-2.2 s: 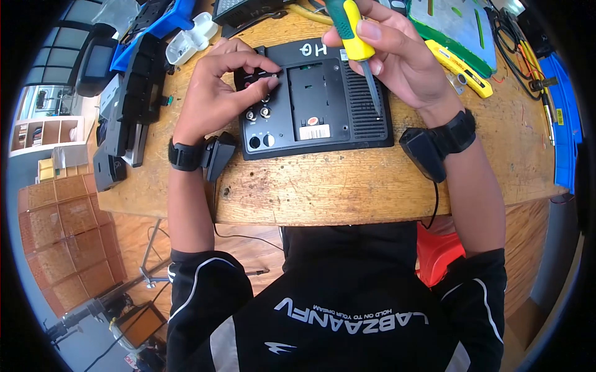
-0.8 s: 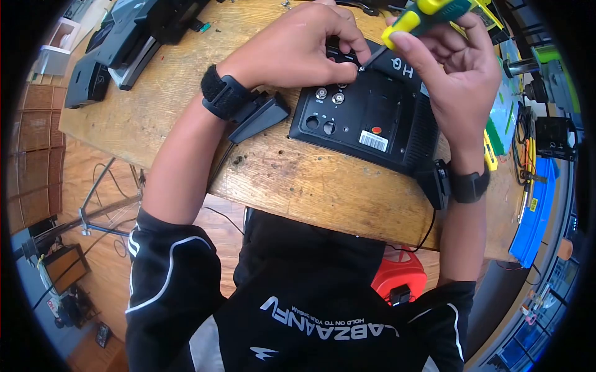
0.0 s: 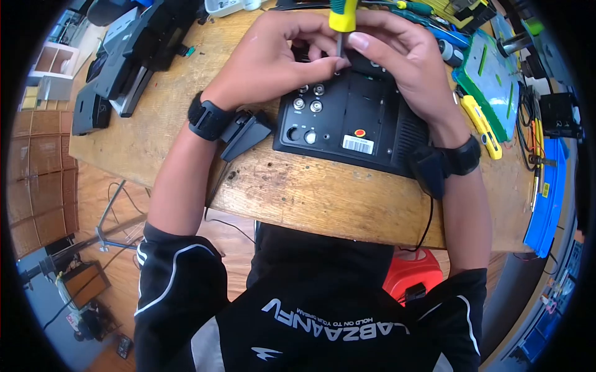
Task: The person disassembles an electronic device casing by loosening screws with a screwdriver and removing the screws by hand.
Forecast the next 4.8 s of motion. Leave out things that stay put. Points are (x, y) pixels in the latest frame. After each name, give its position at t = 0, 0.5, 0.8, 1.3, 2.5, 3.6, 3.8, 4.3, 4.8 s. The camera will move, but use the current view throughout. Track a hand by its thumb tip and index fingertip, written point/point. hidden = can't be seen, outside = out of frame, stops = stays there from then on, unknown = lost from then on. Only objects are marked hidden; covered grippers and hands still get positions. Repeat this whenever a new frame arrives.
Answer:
green and yellow screwdriver: (343, 19) (339, 33) (339, 26) (343, 27) (355, 33) (343, 27) (349, 30) (353, 29) (366, 33)
left hand: (343, 66)/(343, 60) (338, 68)/(340, 58) (338, 62)/(343, 51) (339, 65)/(342, 60) (337, 65)/(336, 52) (347, 59)/(344, 36) (355, 69)/(349, 50) (342, 66)/(338, 53) (344, 67)/(341, 52)
right hand: (356, 41)/(342, 19) (352, 47)/(332, 18) (358, 40)/(338, 13) (358, 40)/(341, 16) (356, 53)/(335, 24) (372, 35)/(346, 6) (367, 42)/(342, 16) (367, 38)/(342, 14) (360, 53)/(343, 16)

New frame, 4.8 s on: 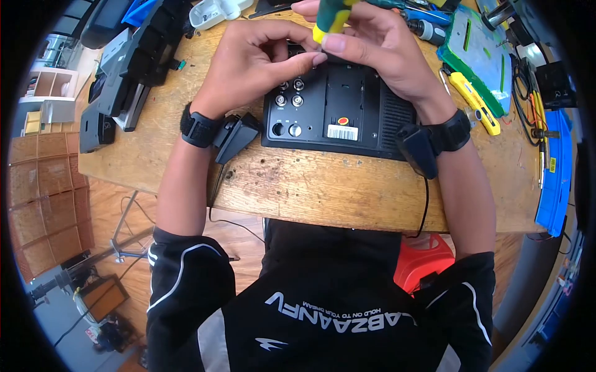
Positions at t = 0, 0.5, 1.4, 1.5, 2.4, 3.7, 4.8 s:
green and yellow screwdriver: (328, 24) (328, 21) (341, 21) (346, 20) (362, 15) (449, 55) (434, 64)
left hand: (318, 60)/(313, 46) (317, 59)/(314, 44) (305, 52)/(307, 39) (276, 28)/(277, 19) (243, 30)/(236, 27) (298, 20)/(301, 11) (367, 142)/(368, 129)
right hand: (324, 44)/(306, 12) (327, 41)/(310, 13) (323, 44)/(311, 17) (322, 50)/(319, 23) (339, 24)/(345, 13) (457, 41)/(434, 44) (438, 36)/(425, 49)

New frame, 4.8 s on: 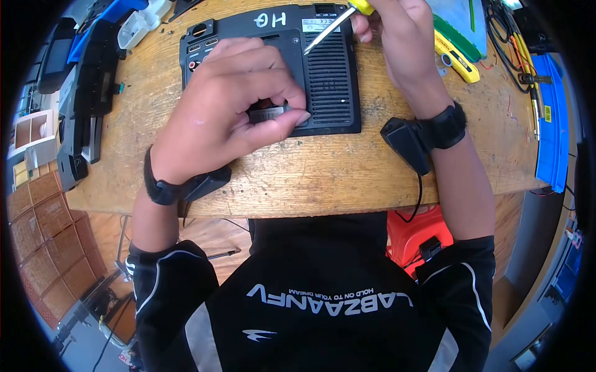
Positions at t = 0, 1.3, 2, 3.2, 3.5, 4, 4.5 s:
green and yellow screwdriver: (359, 6) (358, 29) (353, 35) (351, 35) (354, 42) (336, 63) (288, 52)
small silver screw: (306, 120) (305, 103) (304, 107) (304, 108) (300, 111) hidden hidden
left hand: (291, 121)/(289, 106) (297, 122)/(293, 104) (291, 122)/(296, 104) (291, 122)/(294, 100) (283, 122)/(294, 96) (288, 119)/(293, 96) (295, 113)/(303, 97)
right hand: outside outside/(344, 19) (332, 1)/(338, 24) (329, 6)/(339, 19) (304, 49)/(321, 35) (278, 134)/(292, 64) (334, 32)/(260, 34)

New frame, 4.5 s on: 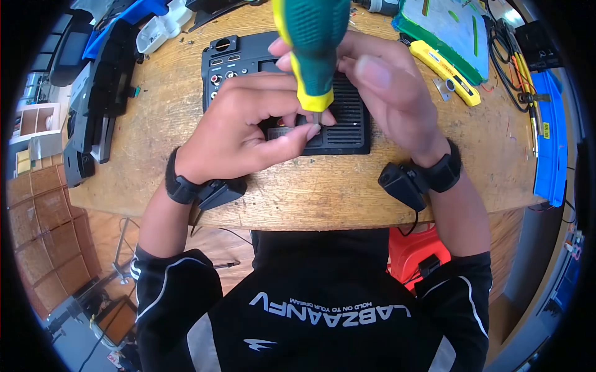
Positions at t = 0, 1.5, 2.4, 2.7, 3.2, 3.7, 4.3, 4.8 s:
green and yellow screwdriver: (315, 79) (336, 95) (339, 112) (330, 99) (335, 96) (344, 105) (346, 93) (322, 99)
left hand: (312, 133)/(320, 119) (308, 138)/(308, 115) (314, 134)/(310, 116) (313, 133)/(311, 114) (318, 140)/(321, 111) (317, 132)/(318, 110) stops
right hand: (360, 68)/(287, 58) (330, 147)/(285, 77) (343, 157)/(302, 85) (340, 154)/(297, 80) (346, 135)/(293, 73) (361, 156)/(305, 80) (367, 128)/(301, 53) (356, 107)/(303, 62)

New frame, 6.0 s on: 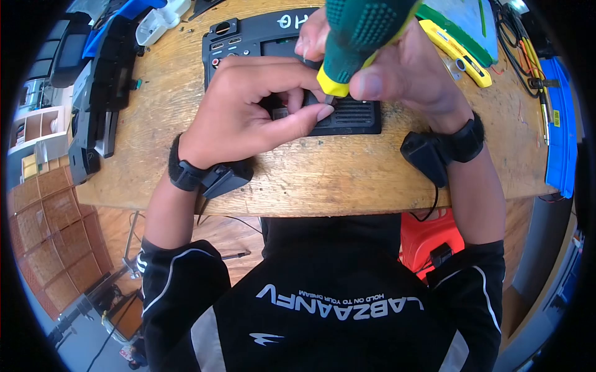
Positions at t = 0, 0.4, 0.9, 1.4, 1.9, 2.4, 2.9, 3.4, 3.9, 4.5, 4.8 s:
green and yellow screwdriver: (342, 65) (352, 60) (394, 1) (392, 1) (354, 9) (328, 22) (340, 6) outside outside outside (366, 1)
small silver screw: hidden hidden hidden hidden hidden hidden hidden hidden hidden (275, 99) (279, 110)
left hand: (321, 112)/(326, 91) (316, 113)/(317, 99) (165, 11)/(175, 29) (186, 23)/(183, 32) (189, 22)/(187, 27) (198, 12)/(207, 14) (212, 14)/(220, 17) (223, 14)/(226, 13) (198, 8)/(200, 2) (263, 100)/(266, 87) (262, 119)/(264, 104)
right hand: (346, 104)/(299, 30) (358, 105)/(343, 43) outside outside (345, 2)/outside (314, 30)/outside (323, 16)/outside outside outside outside outside

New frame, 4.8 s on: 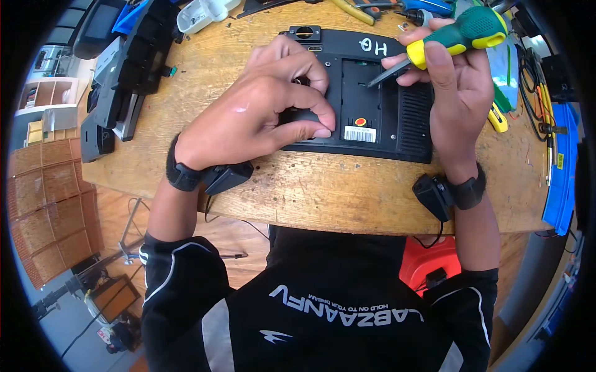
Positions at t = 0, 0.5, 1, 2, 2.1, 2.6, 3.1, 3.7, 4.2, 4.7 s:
green and yellow screwdriver: (428, 51) (409, 77) (369, 102) (337, 102) (341, 103) (334, 101) (353, 95) (332, 100) (301, 119) (349, 104)
left hand: (314, 137)/(319, 124) (313, 139)/(319, 121) (307, 134)/(324, 117) (327, 136)/(327, 109) (325, 128)/(325, 105) (326, 133)/(323, 105) (323, 132)/(332, 108) (324, 134)/(327, 111) (314, 140)/(318, 104) (324, 130)/(329, 109)
right hand: (436, 46)/(428, 21) (424, 80)/(410, 36) (366, 118)/(358, 84) (326, 138)/(324, 94) (325, 138)/(324, 93) (338, 128)/(325, 76) (344, 128)/(322, 82) (336, 133)/(331, 76) (348, 131)/(332, 88) (339, 136)/(329, 88)

